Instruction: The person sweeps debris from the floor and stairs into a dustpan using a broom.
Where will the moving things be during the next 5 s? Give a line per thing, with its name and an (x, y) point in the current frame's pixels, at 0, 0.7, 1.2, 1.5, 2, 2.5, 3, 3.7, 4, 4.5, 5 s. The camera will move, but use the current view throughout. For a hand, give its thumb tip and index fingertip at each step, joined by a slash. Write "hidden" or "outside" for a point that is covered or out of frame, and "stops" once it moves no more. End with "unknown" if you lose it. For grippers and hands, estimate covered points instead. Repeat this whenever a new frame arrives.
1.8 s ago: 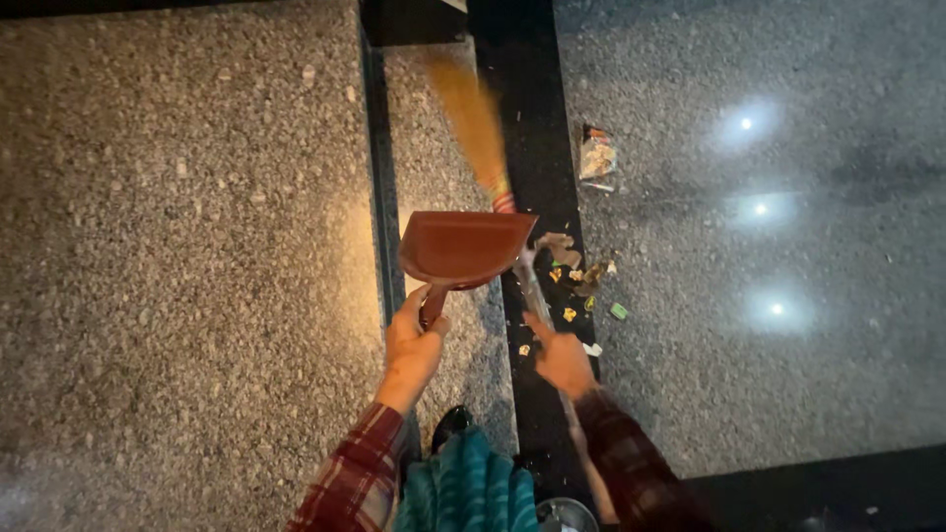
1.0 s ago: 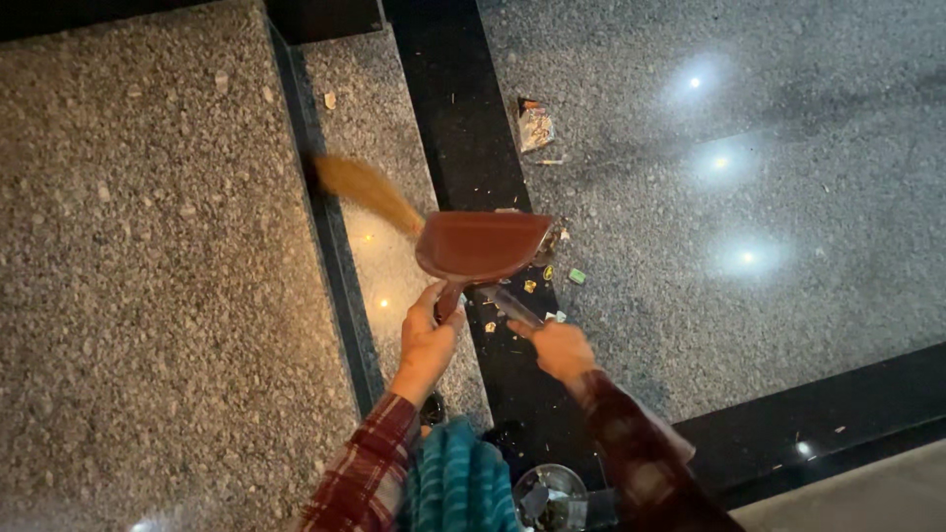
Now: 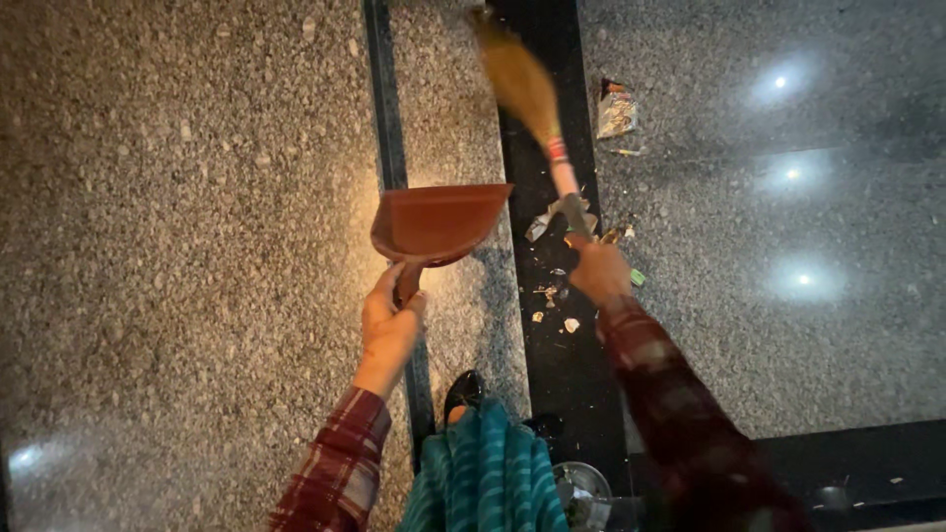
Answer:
reddish-brown plastic dustpan: (435, 225) (581, 251) (622, 259) (645, 266) (714, 252) (778, 225) (832, 229) (871, 261) (890, 243) (940, 210) outside
straw broom with metal handle: (559, 160) (605, 287) (597, 302) (630, 306) (720, 213) (782, 203) (850, 209) (914, 272) (933, 267) (916, 203) (921, 286)
left hand: (422, 294)/(405, 263) (548, 315)/(536, 279) (589, 322)/(577, 286) (612, 324)/(597, 287) (675, 311)/(664, 273) (724, 275)/(719, 238) (772, 266)/(775, 231) (817, 290)/(818, 260) (840, 273)/(837, 245) (890, 240)/(890, 212) (907, 247)/(908, 222)
right hand: (581, 267)/(567, 238) (705, 386)/(666, 361) (693, 403)/(654, 368) (705, 414)/(671, 376) (723, 377)/(740, 319) (753, 358)/(774, 315) (803, 351)/(826, 314) (844, 359)/(864, 342) (858, 340)/(881, 330) (851, 314)/(854, 303) (835, 338)/(829, 345)

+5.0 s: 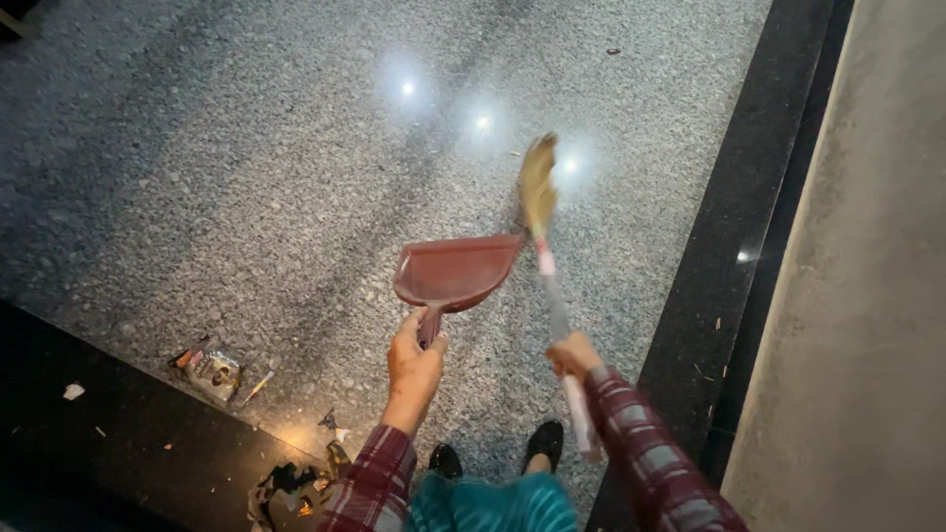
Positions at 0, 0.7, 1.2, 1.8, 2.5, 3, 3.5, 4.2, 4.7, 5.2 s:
reddish-brown plastic dustpan: (452, 273) (508, 256) (535, 243) (543, 240) (556, 193) (563, 137) (581, 114) (636, 82) (640, 82) (615, 33)
straw broom with metal handle: (542, 251) (574, 216) (493, 213) (573, 251) (628, 182) (521, 127) (682, 110) (666, 61) (643, 92) (638, 26)
left hand: (444, 336)/(427, 307) (502, 317)/(484, 291) (530, 302)/(510, 278) (544, 295)/(523, 272) (557, 244)/(536, 225) (558, 186)/(538, 168) (579, 160)/(557, 144) (638, 124)/(616, 111) (642, 121)/(620, 110) (617, 74)/(596, 63)
right hand: (547, 353)/(553, 356) (603, 333)/(605, 290) (610, 343)/(586, 300) (616, 344)/(607, 309) (649, 278)/(644, 257) (623, 243)/(606, 209) (685, 202)/(686, 189) (705, 169)/(702, 141) (678, 182)/(672, 163) (708, 129)/(698, 101)

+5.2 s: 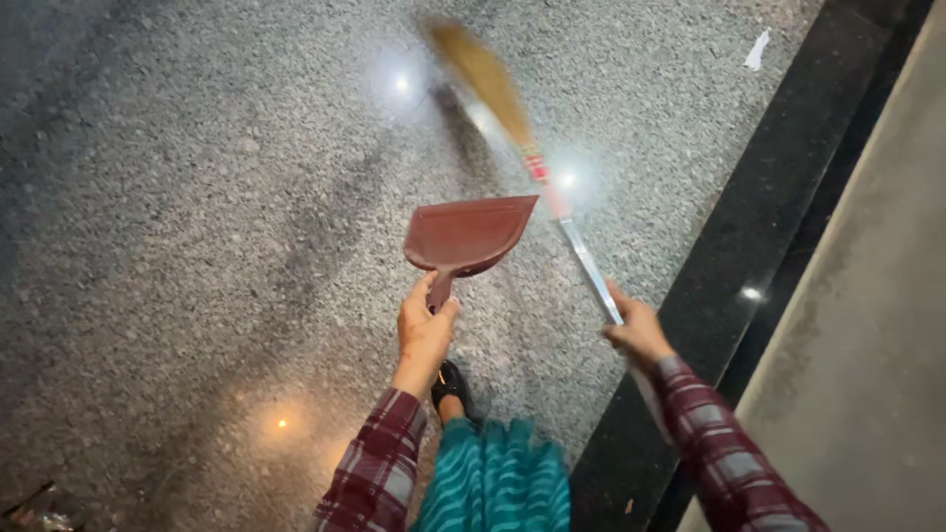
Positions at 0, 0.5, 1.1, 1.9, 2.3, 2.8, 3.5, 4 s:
reddish-brown plastic dustpan: (464, 235) (420, 187) (512, 143) (626, 100) (650, 98) (667, 107) (650, 74) (588, 19)
straw broom with metal handle: (540, 174) (503, 171) (588, 95) (737, 106) (577, 86) (798, 135) (629, 57) (650, 53)
left hand: (455, 298)/(438, 271) (414, 248)/(396, 223) (494, 202)/(480, 178) (612, 157)/(592, 134) (631, 153)/(611, 129) (648, 160)/(629, 135) (634, 130)/(613, 110) (580, 72)/(559, 56)
right hand: (605, 327)/(604, 281) (535, 283)/(534, 258) (597, 239)/(609, 201) (719, 205)/(728, 186) (654, 223)/(642, 187) (756, 240)/(769, 217) (694, 193)/(687, 158) (654, 155)/(658, 142)

